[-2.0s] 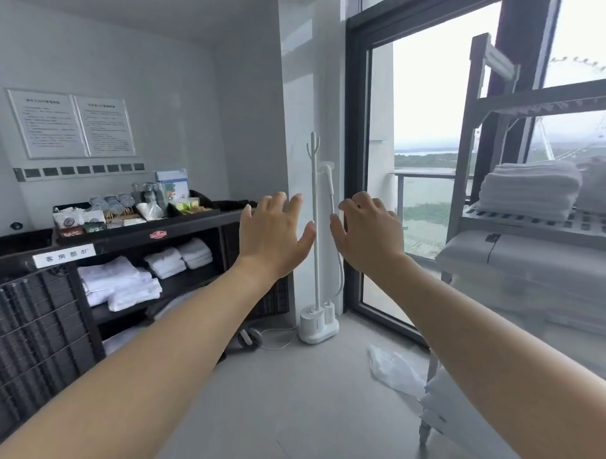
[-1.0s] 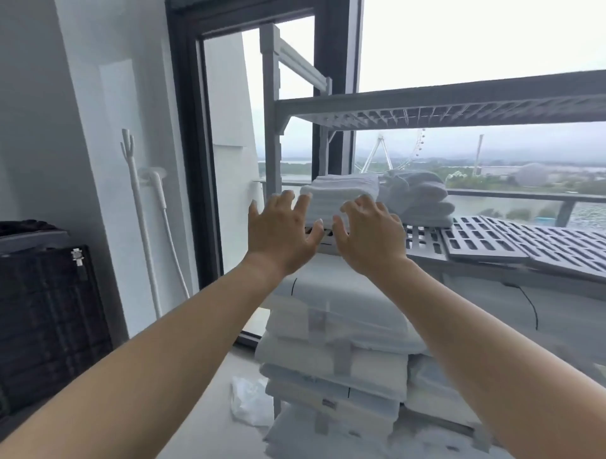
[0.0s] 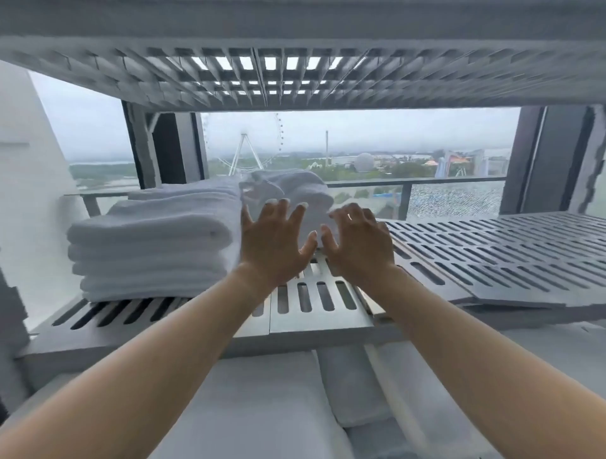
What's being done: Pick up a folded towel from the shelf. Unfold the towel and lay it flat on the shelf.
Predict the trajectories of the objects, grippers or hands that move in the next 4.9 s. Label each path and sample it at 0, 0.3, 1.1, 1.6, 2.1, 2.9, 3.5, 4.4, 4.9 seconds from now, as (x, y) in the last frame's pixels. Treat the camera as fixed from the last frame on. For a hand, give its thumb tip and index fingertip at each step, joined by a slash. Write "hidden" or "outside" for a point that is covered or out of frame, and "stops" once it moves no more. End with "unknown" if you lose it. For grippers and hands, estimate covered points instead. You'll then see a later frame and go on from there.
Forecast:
white towel: (286, 187) (286, 187) (286, 187) (288, 189) (290, 186) (297, 189) (350, 207) (561, 228) (594, 229)
left hand: (313, 233)/(301, 204) (325, 207)/(309, 187) (311, 202)/(305, 181) (307, 211)/(300, 188) (286, 198)/(297, 182) (296, 201)/(299, 187) (346, 235)/(358, 211) (585, 243)/(600, 222) outside
right hand: (324, 227)/(333, 220) (327, 203)/(335, 195) (318, 208)/(314, 187) (308, 214)/(302, 186) (319, 189)/(314, 180) (330, 201)/(320, 186) (390, 226)/(382, 208) outside outside

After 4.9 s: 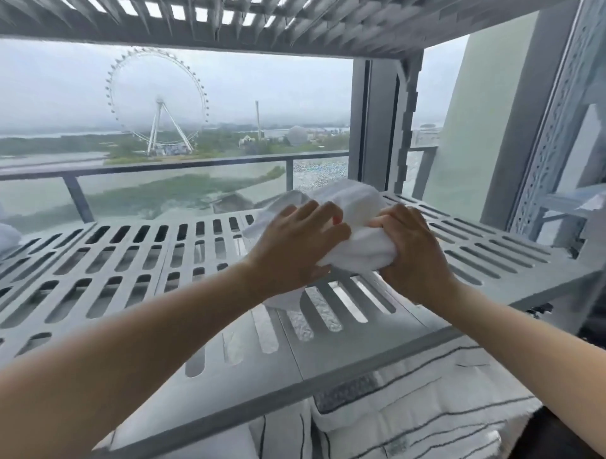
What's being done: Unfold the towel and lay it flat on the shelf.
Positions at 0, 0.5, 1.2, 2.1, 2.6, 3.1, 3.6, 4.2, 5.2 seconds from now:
white towel: (339, 230) (374, 225) (375, 223) (374, 221) (387, 218) (376, 224) (384, 221) (352, 222) (382, 224)
left hand: (332, 267)/(340, 233) (366, 256)/(369, 223) (375, 243)/(367, 208) (362, 223)/(359, 201) (374, 237)/(372, 191) (367, 238)/(360, 235) (356, 254)/(353, 247) (350, 242)/(344, 225) (413, 202)/(416, 189)
right hand: (376, 251)/(373, 230) (402, 250)/(397, 223) (382, 243)/(371, 194) (380, 226)/(375, 195) (406, 200)/(397, 184) (388, 239)/(378, 208) (403, 200)/(393, 179) (352, 241)/(334, 209) (410, 196)/(391, 154)

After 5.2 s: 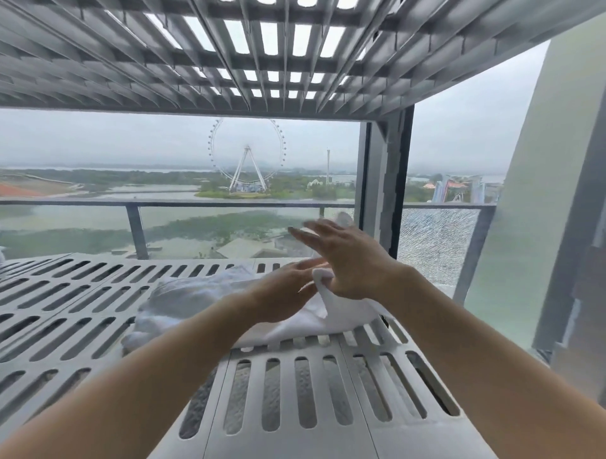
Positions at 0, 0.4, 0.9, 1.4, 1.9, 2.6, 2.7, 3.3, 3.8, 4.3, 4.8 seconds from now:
white towel: (270, 305) (282, 299) (272, 309) (282, 310) (281, 311) (275, 311) (273, 311) (244, 348) (247, 350) (263, 287) (266, 270)
left hand: (323, 281)/(338, 266) (280, 329)/(285, 303) (249, 316)/(258, 310) (272, 297)/(275, 272) (265, 288)/(260, 283) (248, 286)/(239, 276) (237, 290)/(229, 274) (124, 395)/(140, 371) (166, 407)/(189, 346) (208, 318)/(221, 287) (205, 286)/(219, 269)
right hand: (316, 275)/(292, 224) (333, 272)/(313, 261) (315, 281)/(320, 260) (317, 290)/(309, 260) (319, 289)/(306, 274) (310, 286)/(311, 282) (310, 287)/(312, 281) (313, 392)/(295, 355) (275, 392)/(272, 337) (270, 317)/(267, 288) (275, 296)/(292, 285)

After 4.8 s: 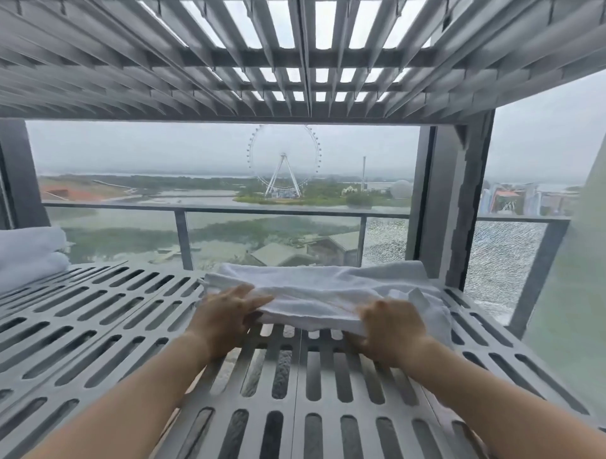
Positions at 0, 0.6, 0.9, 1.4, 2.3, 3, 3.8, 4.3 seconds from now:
white towel: (327, 294) (327, 303) (326, 306) (338, 297) (347, 303) (352, 312) (357, 304) (345, 314)
left hand: (259, 309)/(275, 290) (292, 320)/(295, 322) (256, 302)/(268, 300) (259, 311)/(271, 304) (249, 323)/(258, 296) (248, 321)/(274, 286) (243, 315)/(256, 303) (202, 309)/(215, 310)
right hand: (339, 328)/(357, 314) (356, 339)/(342, 318) (372, 282)/(358, 286) (322, 333)/(320, 319) (303, 337)/(289, 307) (298, 335)/(283, 301) (278, 318)/(280, 318) (262, 337)/(266, 333)

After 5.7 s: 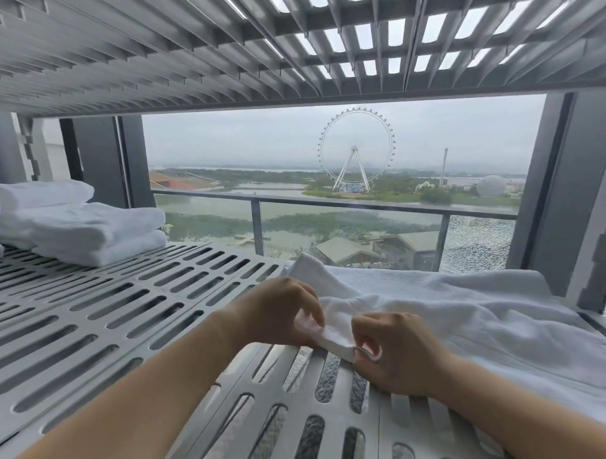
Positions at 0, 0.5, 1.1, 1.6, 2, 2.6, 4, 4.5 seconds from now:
white towel: (440, 326) (443, 324) (426, 313) (404, 424) (386, 437) (430, 432) outside outside
left hand: (324, 342)/(328, 326) (332, 340)/(347, 340) (344, 301)/(352, 282) outside/(238, 433) outside/(316, 456) outside outside unknown
right hand: (359, 355)/(368, 350) (343, 366)/(356, 349) (456, 332)/(444, 320) outside outside outside outside unknown

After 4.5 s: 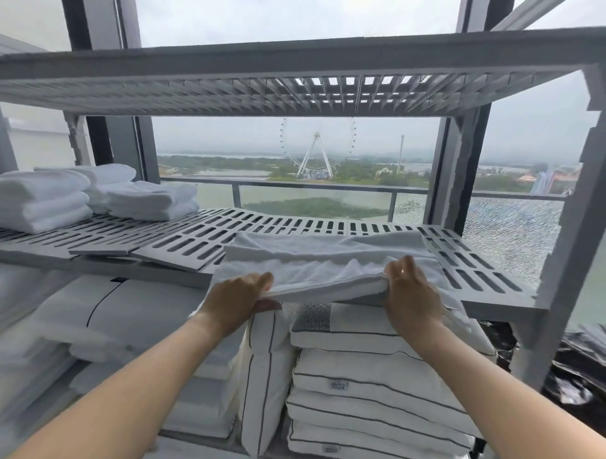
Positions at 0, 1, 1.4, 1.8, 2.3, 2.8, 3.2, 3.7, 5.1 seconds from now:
white towel: (327, 268) (331, 235) (338, 214) (332, 234) (330, 238) (328, 238) (330, 240) (329, 243) (341, 253)
left hand: (280, 305)/(261, 285) (295, 241)/(300, 238) (296, 221)/(303, 209) (280, 247)/(281, 247) (286, 255)/(293, 249) (292, 258)/(287, 250) (275, 256)/(288, 257) (332, 231)/(330, 239) (305, 212)/(305, 215)
right hand: (401, 284)/(391, 272) (370, 241)/(363, 239) (390, 217)/(382, 215) (389, 258)/(378, 252) (374, 264)/(371, 262) (372, 266)/(365, 263) (378, 265)/(368, 268) (355, 236)/(346, 237) (390, 212)/(386, 214)

